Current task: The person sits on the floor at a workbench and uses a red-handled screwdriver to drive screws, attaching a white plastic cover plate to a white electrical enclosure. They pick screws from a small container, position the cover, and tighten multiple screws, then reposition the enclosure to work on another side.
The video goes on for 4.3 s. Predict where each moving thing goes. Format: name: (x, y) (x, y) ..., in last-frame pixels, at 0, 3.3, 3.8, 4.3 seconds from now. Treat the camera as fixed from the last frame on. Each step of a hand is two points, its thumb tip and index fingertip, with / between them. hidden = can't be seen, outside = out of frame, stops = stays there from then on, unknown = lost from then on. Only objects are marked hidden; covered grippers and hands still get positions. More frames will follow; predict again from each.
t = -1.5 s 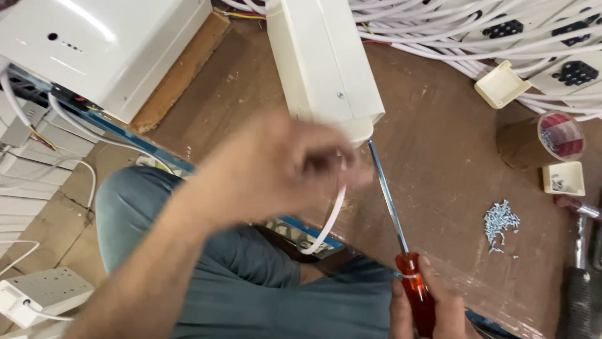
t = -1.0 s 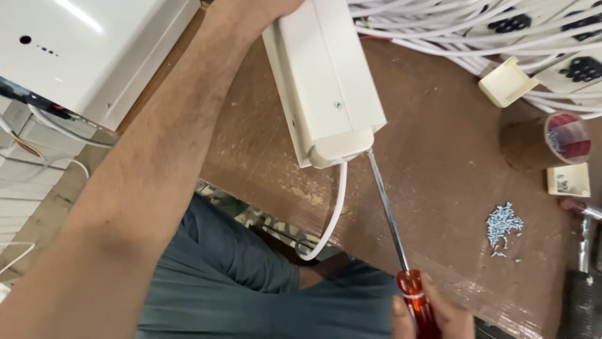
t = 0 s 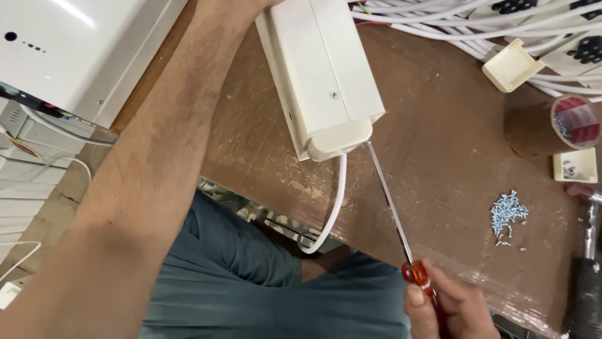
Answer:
red-handled screwdriver: (408, 254) (378, 262) (380, 265) (370, 265)
right hand: (418, 289)/(433, 272) (395, 285)/(400, 273) (399, 281)/(387, 282) (393, 276)/(360, 276)

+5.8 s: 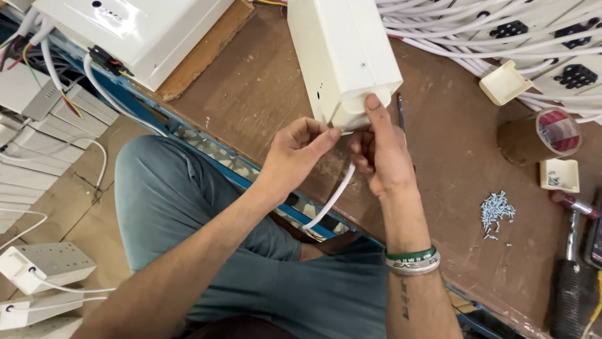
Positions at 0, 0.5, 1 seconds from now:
left hand: (333, 132)/(327, 138) (343, 156)/(350, 150) (372, 124)/(373, 128)
right hand: (377, 97)/(355, 113) (379, 116)/(354, 148) (336, 230)/(332, 232)

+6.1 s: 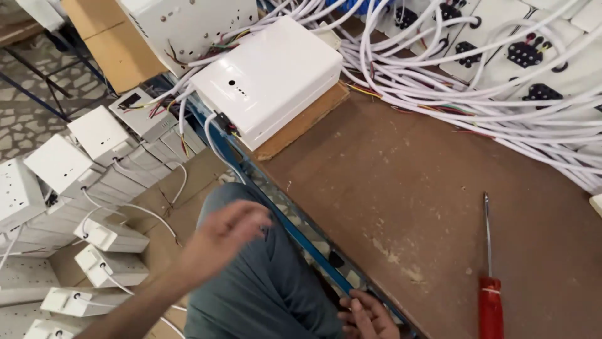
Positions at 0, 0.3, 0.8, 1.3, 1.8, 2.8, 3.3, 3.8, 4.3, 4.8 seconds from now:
red-handled screwdriver: (489, 275) (489, 275) (489, 275) (489, 275) (489, 275) (489, 275) (489, 275) (489, 275) (489, 275) (475, 272)
white electrical enclosure: (268, 77) (268, 77) (250, 85) (266, 94) (308, 97) (435, 167) (423, 159) (435, 142) (434, 144) (431, 160)
white plastic cover plate: (597, 205) (597, 205) (597, 205) (597, 205) (597, 205) (597, 205) (597, 205) (597, 205) (541, 229) (446, 294)
left hand: (255, 221)/(263, 217) (289, 237)/(295, 239) (180, 97)/(180, 98) (211, 100)/(223, 108) (255, 138)/(271, 134) (378, 250)/(383, 206) (389, 240)/(384, 211) (391, 240)/(390, 203) (383, 235)/(386, 204) (384, 242)/(390, 210)
right hand: (360, 299)/(360, 296) (348, 283)/(344, 278) (272, 129)/(271, 127) (289, 119)/(276, 123) (326, 148)/(346, 134) (409, 270)/(444, 244) (457, 284)/(469, 283) (575, 291)/(600, 287) (565, 242)/(566, 240) (512, 314)/(522, 300)

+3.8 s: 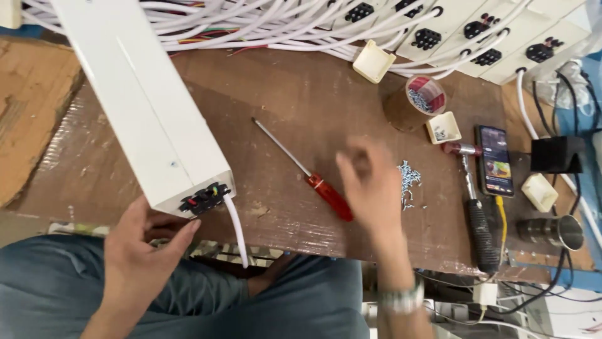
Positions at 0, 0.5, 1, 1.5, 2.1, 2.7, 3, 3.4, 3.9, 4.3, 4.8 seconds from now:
red-handled screwdriver: (307, 173) (307, 173) (301, 177) (294, 175) (294, 175) (294, 175) (294, 175) (309, 176) (276, 283) (268, 287) (261, 288)
white electrical enclosure: (141, 104) (142, 107) (154, 124) (146, 136) stops
white plastic cover plate: (373, 62) (329, 105) (291, 212) stops
left hand: (191, 223)/(165, 189) (179, 226)/(155, 197) (184, 232)/(161, 201) (238, 285)/(230, 268) (261, 295)/(254, 277) (214, 258)/(234, 262) (218, 258)/(230, 256) (207, 257)/(220, 256) (107, 250)/(130, 241) (100, 252)/(121, 251) (103, 253)/(124, 248)
right hand: (341, 155)/(351, 140) (322, 118)/(323, 114) (318, 203)/(319, 186) (389, 205)/(394, 194) (409, 203)/(415, 201) (230, 265)/(230, 255) (261, 241)/(265, 229) (321, 208)/(327, 190) (281, 312)/(278, 295) (272, 314)/(274, 292) (259, 317)/(263, 285)

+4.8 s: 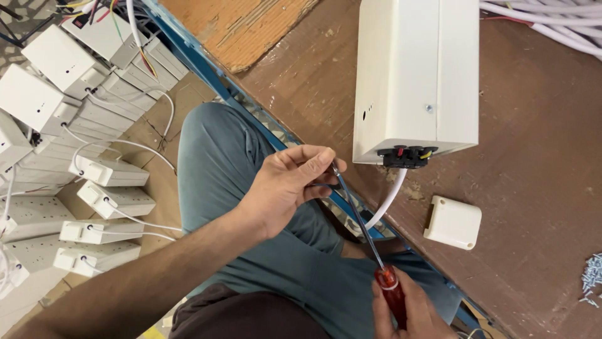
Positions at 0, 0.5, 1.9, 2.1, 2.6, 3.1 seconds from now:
red-handled screwdriver: (380, 263) (371, 272) hidden hidden (361, 281) (386, 329)
white plastic cover plate: (453, 223) (453, 223) (309, 180) (302, 173) (311, 186) (370, 211)
small silver screw: (333, 164) (345, 159) hidden hidden (325, 175) hidden
left hand: (323, 153)/(333, 158) (335, 171)/(363, 197) (298, 168)/(307, 176) (289, 162)/(297, 162) (302, 182)/(302, 164) (383, 222)/(366, 180)
right hand: (379, 289)/(398, 266) (375, 301)/(365, 296) unknown

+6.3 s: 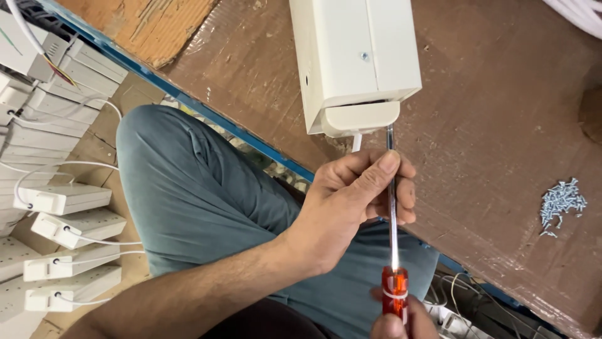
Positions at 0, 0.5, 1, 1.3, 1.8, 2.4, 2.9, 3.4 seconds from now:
red-handled screwdriver: hidden (391, 253) (397, 263) (397, 254) (521, 329) outside outside (354, 323)
left hand: (385, 159)/(410, 178) (382, 157)/(405, 175) (394, 169)/(416, 183) (396, 182)/(415, 191) (439, 185)/(462, 198) (553, 239)/(550, 238) (580, 259)/(575, 253) (334, 220)/(342, 228)

